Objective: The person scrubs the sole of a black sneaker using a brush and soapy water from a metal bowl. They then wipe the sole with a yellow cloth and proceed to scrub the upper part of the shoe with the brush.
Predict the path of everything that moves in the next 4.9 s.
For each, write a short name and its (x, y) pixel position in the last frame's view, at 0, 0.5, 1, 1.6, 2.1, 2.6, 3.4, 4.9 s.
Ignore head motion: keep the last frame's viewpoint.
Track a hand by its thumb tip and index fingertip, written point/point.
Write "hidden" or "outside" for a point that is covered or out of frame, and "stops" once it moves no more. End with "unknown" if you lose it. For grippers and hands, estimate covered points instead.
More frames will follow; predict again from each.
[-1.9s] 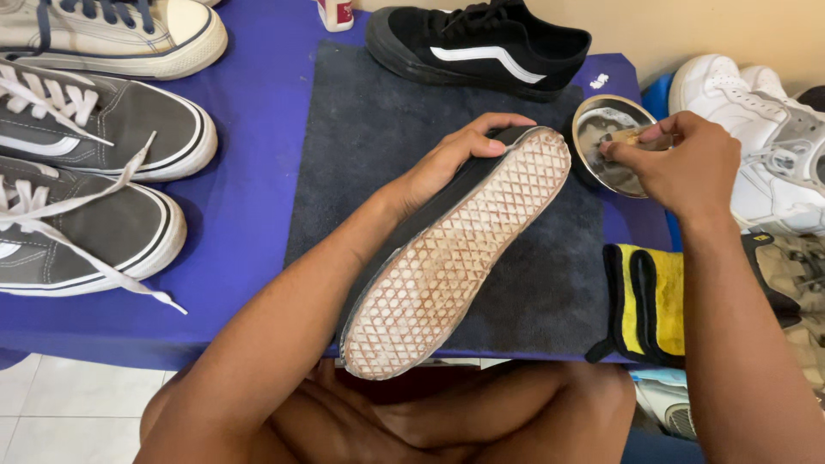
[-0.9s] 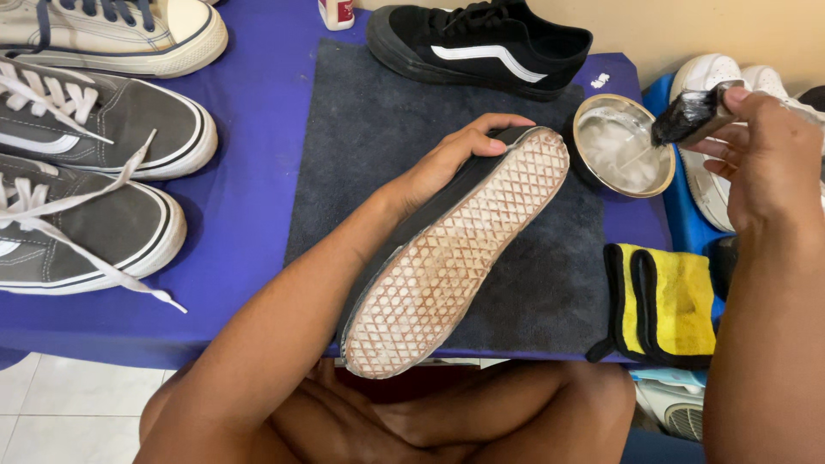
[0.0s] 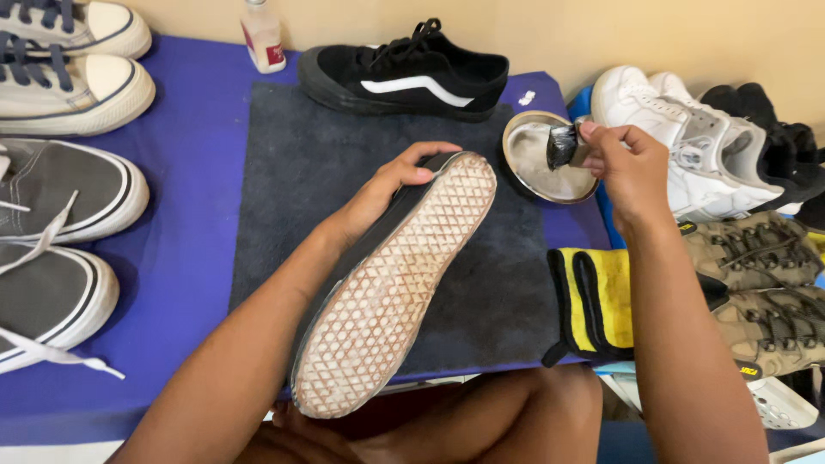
wooden scrub brush: (569, 144) (646, 98) (690, 91) (579, 156) (593, 158) (459, 230) (449, 247) (333, 396)
right hand: (587, 125)/(600, 149) (693, 83)/(689, 113) (744, 89)/(734, 92) (592, 150)/(617, 144) (562, 172)/(622, 140) (445, 281)/(473, 232) (433, 295)/(470, 277) (317, 450)/(341, 409)

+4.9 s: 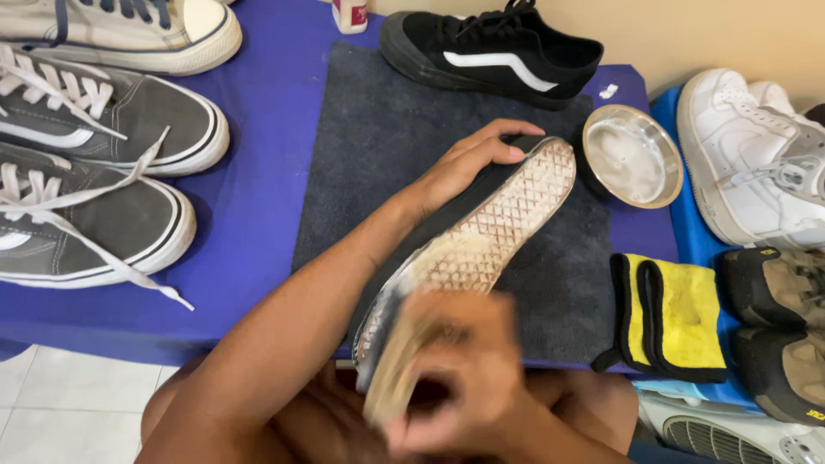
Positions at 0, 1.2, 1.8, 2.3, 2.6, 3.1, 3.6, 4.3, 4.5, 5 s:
wooden scrub brush: (397, 361) (505, 259) (392, 365) (527, 234) (433, 314) (512, 300) (417, 389) (421, 395) (509, 322) (385, 379)
right hand: (375, 410)/(406, 375) (450, 299)/(534, 289) (370, 418)/(400, 383) (473, 252)/(550, 259) (404, 386)/(437, 340) (464, 340)/(542, 328) (396, 449)/(452, 432) (402, 453)/(445, 427) (456, 383)/(542, 349) (374, 435)/(399, 408)

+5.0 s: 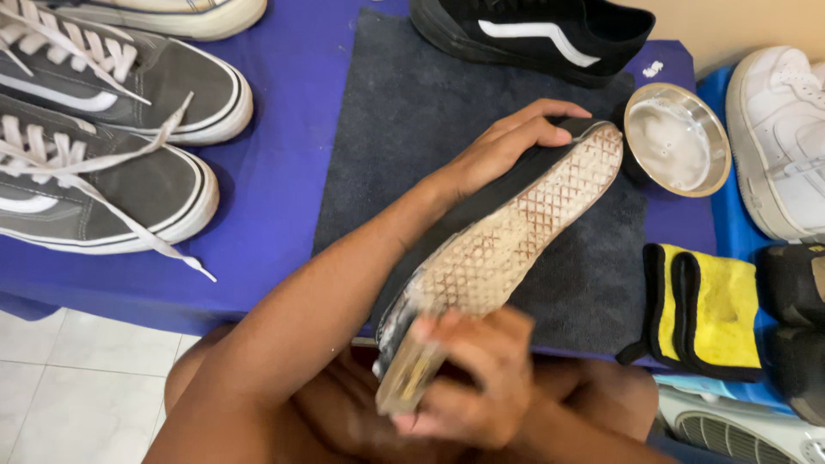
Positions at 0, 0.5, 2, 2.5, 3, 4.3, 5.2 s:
wooden scrub brush: (409, 361) (542, 227) (648, 144) (643, 186) (572, 265) (604, 211) (408, 385)
right hand: (396, 416)/(422, 390) (484, 275)/(550, 252) (607, 173)/(729, 138) (590, 210)/(672, 209) (549, 320)/(627, 274) (522, 260)/(584, 247) (407, 413)/(423, 370)

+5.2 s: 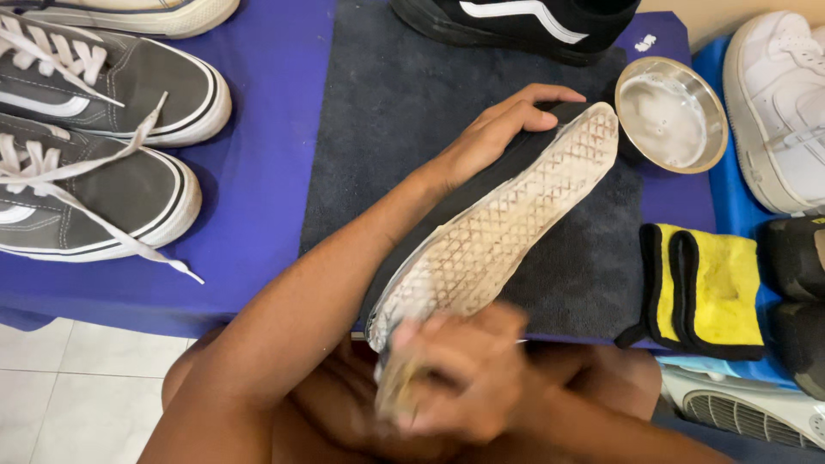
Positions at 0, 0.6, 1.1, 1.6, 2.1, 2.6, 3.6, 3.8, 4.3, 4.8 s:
wooden scrub brush: (402, 378) (483, 312) (464, 356) (624, 192) (617, 152) (612, 140) (530, 253) (602, 189) (495, 267) (428, 352)
right hand: (402, 405)/(417, 362) (433, 381)/(519, 358) (433, 404)/(480, 373) (547, 235)/(624, 206) (564, 188)/(637, 168) (564, 177)/(652, 147) (506, 284)/(566, 259) (542, 228)/(603, 219) (474, 304)/(523, 272) (430, 394)/(464, 325)

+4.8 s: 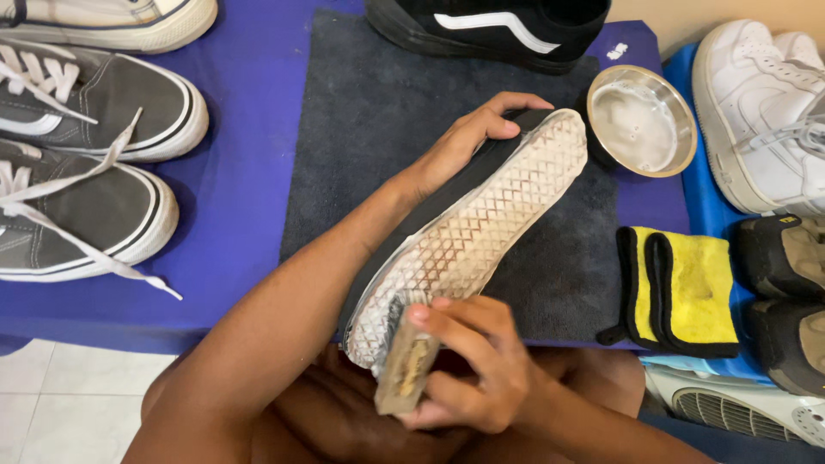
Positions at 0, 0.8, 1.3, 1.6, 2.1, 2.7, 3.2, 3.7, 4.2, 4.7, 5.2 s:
wooden scrub brush: (407, 358) (458, 320) (376, 361) (326, 377) (373, 299) (396, 353) (363, 375) (357, 368) (448, 253) (458, 254) (462, 345)
right hand: (410, 400)/(442, 330) (442, 351)/(501, 342) (389, 400)/(427, 361) (359, 416)/(394, 371) (374, 369)/(405, 319) (401, 414)/(437, 382) (381, 417)/(413, 403) (395, 374)/(402, 347) (471, 293)/(539, 268) (467, 270)/(559, 230) (465, 380)/(517, 304)

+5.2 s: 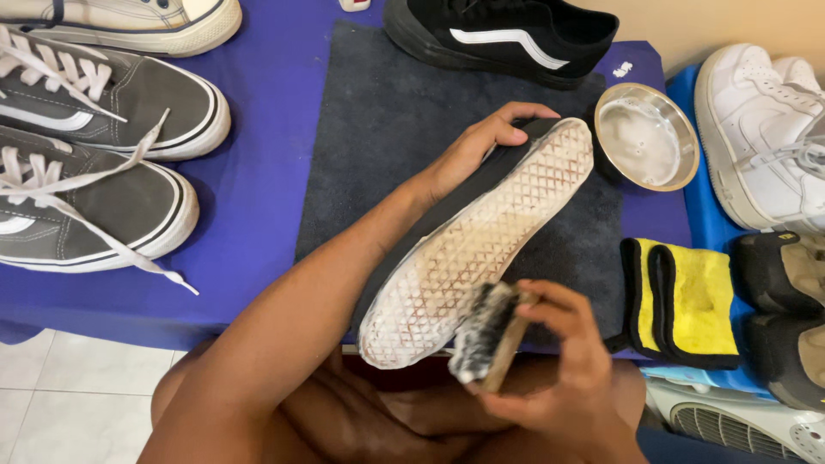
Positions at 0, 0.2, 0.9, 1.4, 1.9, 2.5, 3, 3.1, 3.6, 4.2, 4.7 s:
black sneaker with waffle sole: (469, 238) (468, 239) (462, 239) (463, 242) (463, 241) (463, 240) (466, 240) (465, 239) (464, 239) (479, 243) (595, 294)
wooden scrub brush: (491, 338) (590, 260) (616, 247) (616, 247) (616, 247) (616, 247) (616, 247) (616, 247) (616, 247) (616, 247) hidden
yellow cloth with black trim: (681, 303) (681, 303) (681, 303) (687, 309) (739, 306) (770, 308) (734, 252) (720, 229) (699, 298) (673, 298) (673, 298)
left hand: (520, 135)/(556, 118) (519, 135)/(555, 117) (516, 134)/(554, 118) (515, 135)/(554, 120) (515, 135)/(554, 119) (514, 133)/(551, 111) (519, 136)/(557, 120) (518, 136)/(556, 119) (517, 136)/(556, 119) (520, 137)/(520, 117) (507, 101)/(518, 117)
right hand: (474, 383)/(527, 309) (540, 307)/(614, 239) (666, 298)/(669, 225) (680, 302)/(697, 276) (762, 277)/(747, 261) (759, 327)/(741, 313) unknown

